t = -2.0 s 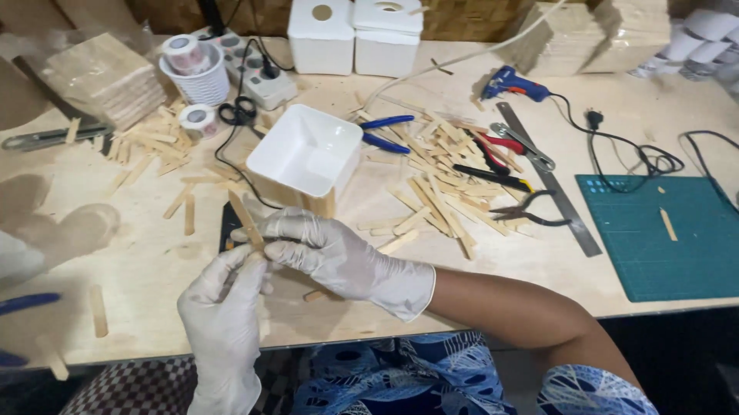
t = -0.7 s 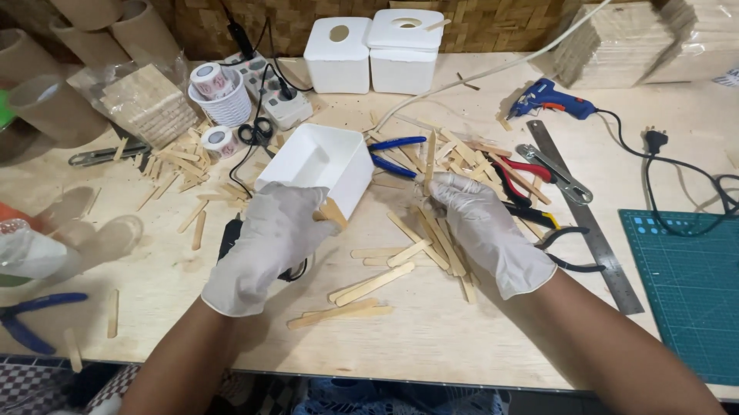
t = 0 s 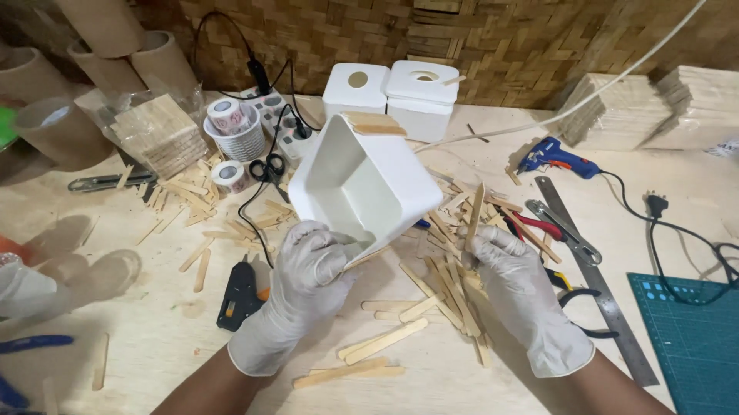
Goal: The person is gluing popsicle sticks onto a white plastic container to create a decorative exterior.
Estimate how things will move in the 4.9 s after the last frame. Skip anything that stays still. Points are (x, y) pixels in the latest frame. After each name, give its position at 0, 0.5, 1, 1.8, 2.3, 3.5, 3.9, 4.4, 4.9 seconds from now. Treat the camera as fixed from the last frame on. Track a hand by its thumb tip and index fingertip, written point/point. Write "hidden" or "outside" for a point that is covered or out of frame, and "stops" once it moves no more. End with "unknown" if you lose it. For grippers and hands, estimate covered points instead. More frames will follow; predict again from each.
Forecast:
open white plastic container: (363, 187) (401, 219) (428, 254) (414, 244) (389, 213) (382, 237) stops
pointed wooden popsicle stick: (475, 217) (496, 198) (516, 221) (470, 224) (417, 288) (388, 281) (382, 278) stops
left hand: (360, 250)/(361, 254) (382, 294)/(383, 272) (390, 293)/(396, 294) (383, 284)/(381, 276) (387, 284)/(378, 245) (373, 277)/(384, 272) (369, 272)/(385, 260) (367, 273)/(385, 257) (367, 271)/(385, 265)
right hand: (465, 237)/(458, 242) (493, 221)/(485, 216) (503, 247)/(503, 231) (471, 251)/(484, 240) (428, 293)/(438, 285) (411, 287)/(409, 281) (414, 279)/(404, 280) (421, 272)/(402, 282) (414, 275)/(399, 281)

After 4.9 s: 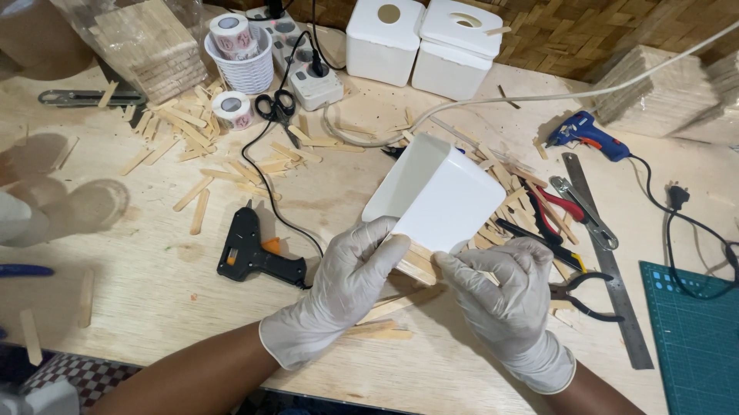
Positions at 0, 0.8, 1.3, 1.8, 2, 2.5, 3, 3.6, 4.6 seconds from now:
pointed wooden popsicle stick: (416, 249) (414, 236) (414, 245) (424, 249) (429, 258) stops
left hand: (404, 238)/(421, 232) (402, 247)/(411, 230) (402, 241)/(386, 273) (396, 237)/(387, 267) (407, 250)/(425, 250) (418, 257)/(437, 232) (419, 259)/(437, 230) (417, 248)/(439, 231) (439, 261)/(440, 251)
right hand: (449, 246)/(438, 252) (451, 256)/(451, 236) (448, 287)/(429, 248) (449, 258)/(467, 242) (448, 271)/(477, 253) (450, 267)/(482, 259) (448, 270)/(483, 263) (468, 263)/(474, 256) (458, 257)/(468, 256)

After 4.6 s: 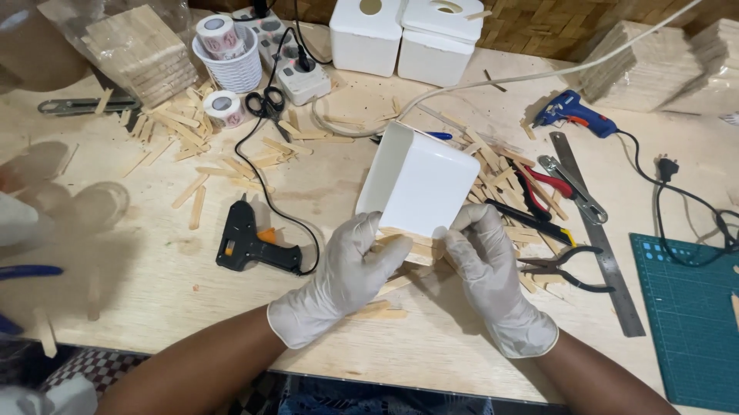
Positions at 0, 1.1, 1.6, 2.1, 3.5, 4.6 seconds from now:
open white plastic container: (418, 189) (342, 156) (341, 162) (358, 181) (363, 171) (309, 163)
left hand: (419, 235)/(420, 226) (346, 205)/(345, 196) (345, 202)/(340, 199) (345, 179)/(354, 183) (382, 190)/(374, 162) (294, 140)/(288, 138)
right hand: (440, 233)/(450, 231) (447, 236)/(439, 225) (445, 230)/(431, 225) (449, 227)/(433, 223) (447, 225)/(432, 225) (440, 222)/(425, 220)

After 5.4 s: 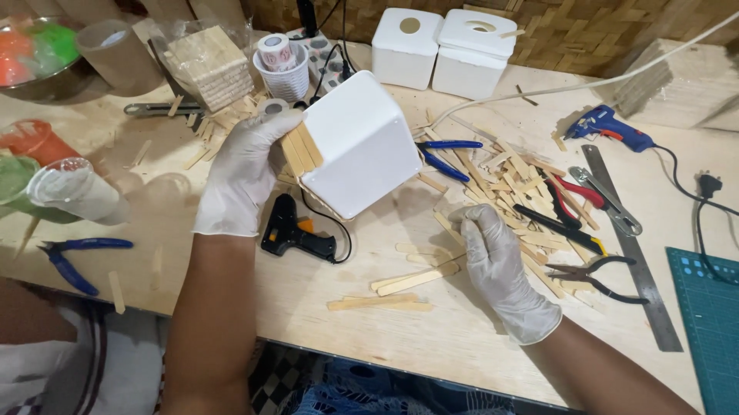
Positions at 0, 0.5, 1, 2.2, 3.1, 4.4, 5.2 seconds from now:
open white plastic container: (352, 145) (374, 141) (375, 163) stops
pointed wooden popsicle stick: hidden hidden hidden hidden hidden (287, 256) (261, 274)
left hand: (302, 116)/(302, 109) (368, 161)/(364, 169) (370, 210)/(366, 193) (312, 112)/(293, 90) (399, 165)/(403, 150) (286, 286)/(295, 301) (220, 264)/(223, 262)
right hand: (465, 218)/(452, 218) (471, 218)/(457, 217) (471, 219)/(459, 218) (459, 189)/(467, 183) (559, 228)/(552, 228) (290, 248)/(299, 234) (305, 244)/(305, 222)

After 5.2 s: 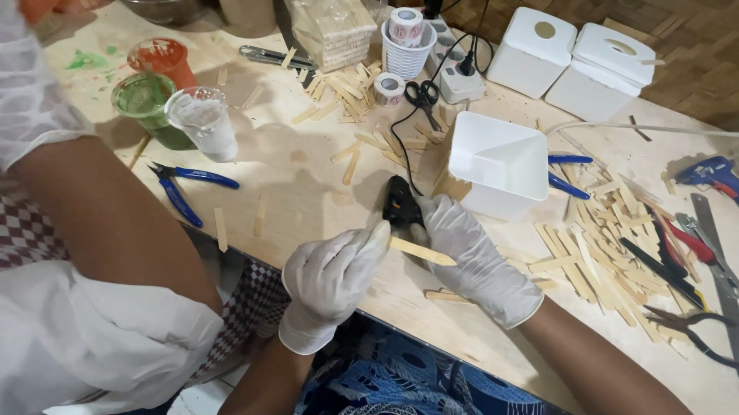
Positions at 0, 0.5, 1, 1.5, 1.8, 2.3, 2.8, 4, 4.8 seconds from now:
pointed wooden popsicle stick: (420, 251) (368, 181) (376, 183) (377, 186) (378, 186) (376, 186) (368, 184) (654, 212) (641, 195)
black hot glue gun: (403, 210) (442, 189) (432, 199) (432, 196) (433, 195) (431, 196) (416, 211) (427, 202) (427, 202)
left hand: (378, 232)/(383, 230) (377, 213)/(381, 211) (380, 220)/(376, 216) (386, 220)/(385, 220) (384, 220)/(382, 220) (383, 224)/(381, 220) (375, 219)/(375, 218) (574, 197)/(578, 212) (550, 206)/(524, 186)
right hand: (412, 227)/(416, 205) (433, 198)/(440, 199) (417, 199)/(429, 213) (420, 200)/(433, 226) (429, 203)/(439, 233) (425, 207)/(431, 233) (407, 225)/(417, 214) (621, 230)/(612, 239) (616, 216)/(620, 210)

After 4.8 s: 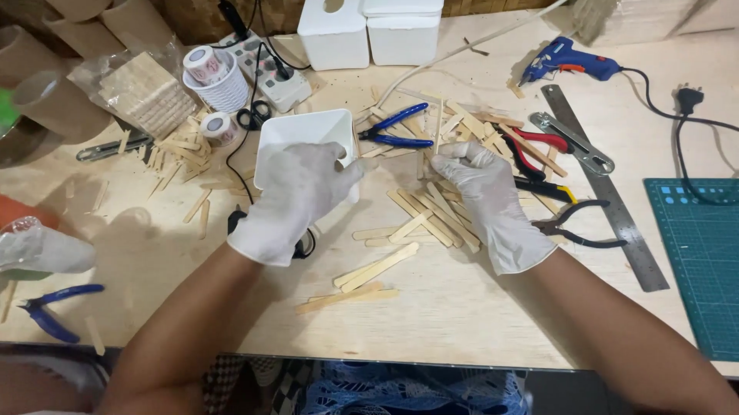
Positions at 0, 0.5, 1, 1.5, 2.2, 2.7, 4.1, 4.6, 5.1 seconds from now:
open white plastic container: (306, 156) (338, 142) (360, 189) (343, 187) (346, 189) (352, 192) (354, 194) stops
pointed wooden popsicle stick: (439, 129) (448, 140) (377, 197) (369, 207) (360, 210) (363, 212) (365, 216) stops
left hand: (359, 180)/(344, 168) (354, 157)/(368, 141) (334, 218)/(348, 186) (324, 225)/(347, 196) (339, 232)/(334, 183) (341, 217)/(358, 189) (335, 219)/(360, 207) (337, 220)/(355, 233) (366, 227)/(365, 192)
right hand: (426, 160)/(433, 151) (442, 158)/(454, 144) (408, 193)/(409, 188) (401, 211)/(397, 204) (392, 224)/(387, 211) (393, 228)/(391, 212) (402, 219)/(420, 200) (404, 219)/(421, 201) (397, 222)/(413, 183)

